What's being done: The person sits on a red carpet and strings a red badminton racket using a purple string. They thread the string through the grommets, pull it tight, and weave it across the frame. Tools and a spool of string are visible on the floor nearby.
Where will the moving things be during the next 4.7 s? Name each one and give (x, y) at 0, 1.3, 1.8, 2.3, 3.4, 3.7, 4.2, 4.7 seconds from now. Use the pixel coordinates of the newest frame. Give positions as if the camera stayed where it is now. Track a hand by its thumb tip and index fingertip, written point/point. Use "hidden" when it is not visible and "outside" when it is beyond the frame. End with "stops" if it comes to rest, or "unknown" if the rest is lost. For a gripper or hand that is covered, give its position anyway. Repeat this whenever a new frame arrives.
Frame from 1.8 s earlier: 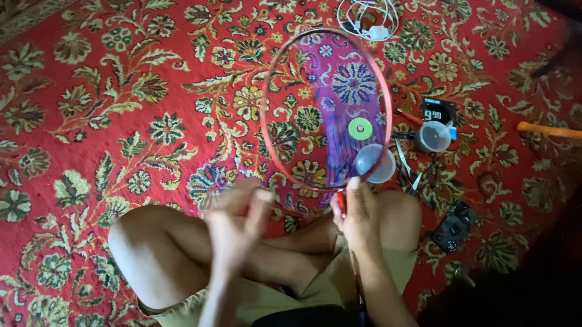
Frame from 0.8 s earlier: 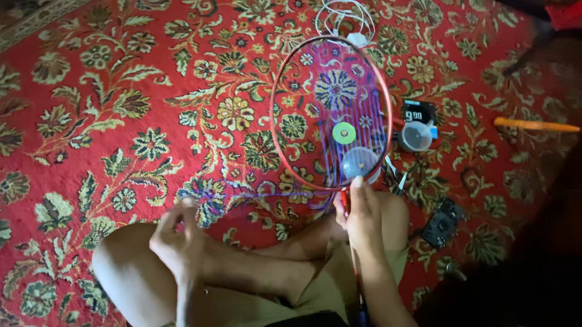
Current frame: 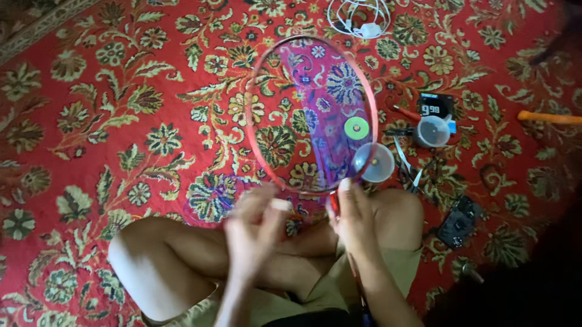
red badminton racket: (312, 116) (293, 124) (309, 115) (342, 108) (337, 111) (290, 125) (321, 116) (278, 128)
purple racket string: (241, 193) (242, 196) (242, 192) (255, 198) (248, 193) (242, 198) (266, 204) (243, 205)
left hand: (277, 201)/(274, 203) (309, 207)/(305, 207) (268, 205)/(271, 207) (203, 196)/(200, 183) (182, 192)/(183, 192) (301, 213)/(294, 213) (243, 189)/(231, 177) (292, 204)/(281, 229)
right hand: (348, 183)/(334, 198) (336, 181)/(325, 205) (344, 183)/(331, 200) (366, 176)/(353, 197) (364, 174)/(345, 198) (335, 185)/(322, 210) (354, 177)/(337, 204) (370, 194)/(368, 188)

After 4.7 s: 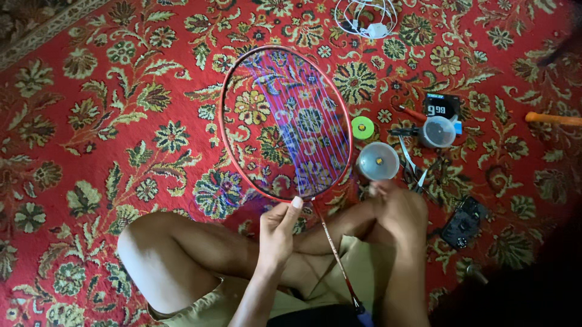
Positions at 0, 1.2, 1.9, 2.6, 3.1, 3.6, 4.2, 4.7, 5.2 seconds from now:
red badminton racket: (286, 125) (326, 114) (338, 120) (296, 124) (298, 123) (297, 122) (292, 141) (292, 168) (299, 166)
purple racket string: (250, 200) (264, 199) (267, 199) (262, 200) (262, 198) (259, 199) (270, 179) (242, 190) (264, 174)
left hand: (299, 200)/(287, 225) (306, 213)/(307, 223) (296, 220)/(286, 229) (254, 202)/(251, 190) (302, 209)/(308, 207) (306, 208)/(308, 202) (288, 192)/(290, 193) (232, 134)/(240, 144) (242, 127)/(247, 136)
right hand: (375, 192)/(373, 186) (343, 180)/(328, 185) (340, 198)/(355, 213) (312, 201)/(325, 212) (315, 204)/(330, 214) (316, 205)/(331, 214) (313, 217)/(327, 235) (316, 242)/(319, 250) (319, 236)/(320, 241)

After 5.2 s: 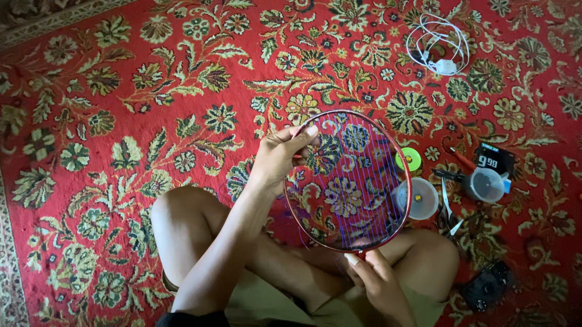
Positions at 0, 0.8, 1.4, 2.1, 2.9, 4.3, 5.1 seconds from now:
red badminton racket: (347, 182) (348, 177) (353, 177) (355, 177) (356, 177) stops
purple racket string: (323, 182) (335, 169) (341, 170) stops
left hand: (314, 131)/(316, 141) (299, 108)/(304, 116) (308, 114)/(306, 107) (312, 111)/(311, 106) stops
right hand: (351, 257)/(349, 262) (351, 245)/(359, 256) (354, 247)/(362, 259) (355, 247)/(363, 258) (355, 248)/(366, 261) (358, 250)/(369, 264) (359, 251)/(375, 265)

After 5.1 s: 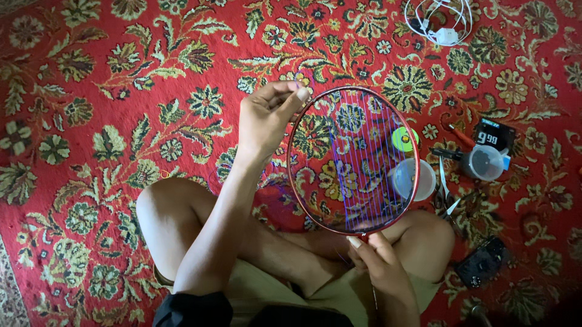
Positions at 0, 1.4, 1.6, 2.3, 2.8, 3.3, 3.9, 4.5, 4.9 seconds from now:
red badminton racket: (354, 162) (367, 156) (369, 156) (422, 123) (394, 125) (382, 125) (371, 146) (355, 163) (356, 163)
purple racket string: (337, 161) (351, 166) (354, 166) (313, 189) (372, 154) (364, 156) (359, 171) (335, 172) (336, 173)
left hand: (303, 91)/(302, 87) (355, 218)/(343, 186) (358, 222)/(347, 189) (242, 177)/(263, 178) (342, 212)/(346, 206) (346, 210)/(350, 212) (347, 212)/(347, 209) (310, 119)/(313, 121) (308, 115)/(312, 118)
right hand: (353, 240)/(371, 254) (365, 241)/(368, 253) (365, 241)/(362, 246) (397, 209)/(405, 227) (378, 216)/(386, 236) (369, 217)/(375, 228) (365, 235)/(382, 250) (354, 246)/(367, 265) (354, 244)/(364, 262)

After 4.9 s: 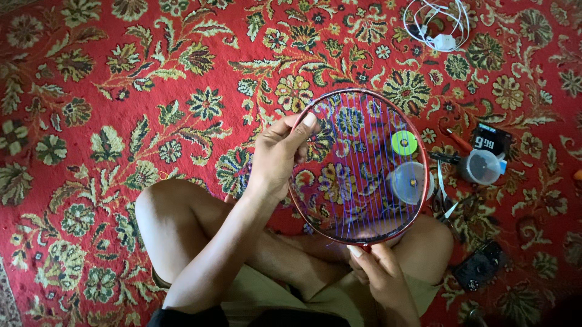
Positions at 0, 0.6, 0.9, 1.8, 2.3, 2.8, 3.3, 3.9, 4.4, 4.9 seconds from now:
red badminton racket: (358, 167) (426, 157) (368, 165) (346, 119) (331, 111) (317, 125) (356, 159) (397, 156) (403, 154) (343, 162)
purple racket string: (339, 177) (362, 184) (362, 181) (346, 162) (339, 165) (332, 168) (326, 170) (379, 175) (378, 168) (329, 164)
left hand: (312, 119)/(315, 122) (121, 111)/(114, 110) (292, 105)/(287, 84) outside unknown
right hand: (355, 248)/(365, 266) (400, 231)/(405, 248) (364, 243)/(377, 263) (347, 200)/(356, 219) (333, 205)/(330, 194) (327, 212)/(334, 222) (356, 240)/(356, 249) (380, 235)/(392, 254) (383, 229)/(393, 246) (350, 235)/(362, 253)

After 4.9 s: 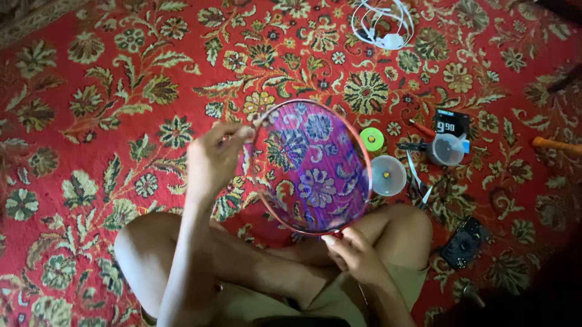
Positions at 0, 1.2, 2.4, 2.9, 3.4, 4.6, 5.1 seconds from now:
red badminton racket: (311, 168) (307, 168) (329, 152) (345, 146) (338, 150) (327, 154) (323, 155)
purple racket string: (296, 173) (281, 187) (314, 154) (325, 152) (320, 153) (311, 162) (307, 159)
left hand: (241, 132)/(242, 128) (198, 127)/(201, 112) (223, 111)/(209, 96) (208, 131)/(203, 133) (224, 128)/(223, 139) (247, 118)/(248, 121) (230, 119)/(233, 127)
right hand: (330, 237)/(343, 251) (319, 243)/(339, 258) (335, 218)/(347, 227) (346, 214)/(357, 224) (339, 216)/(352, 228) (334, 223)/(347, 237) (334, 222)/(343, 235)

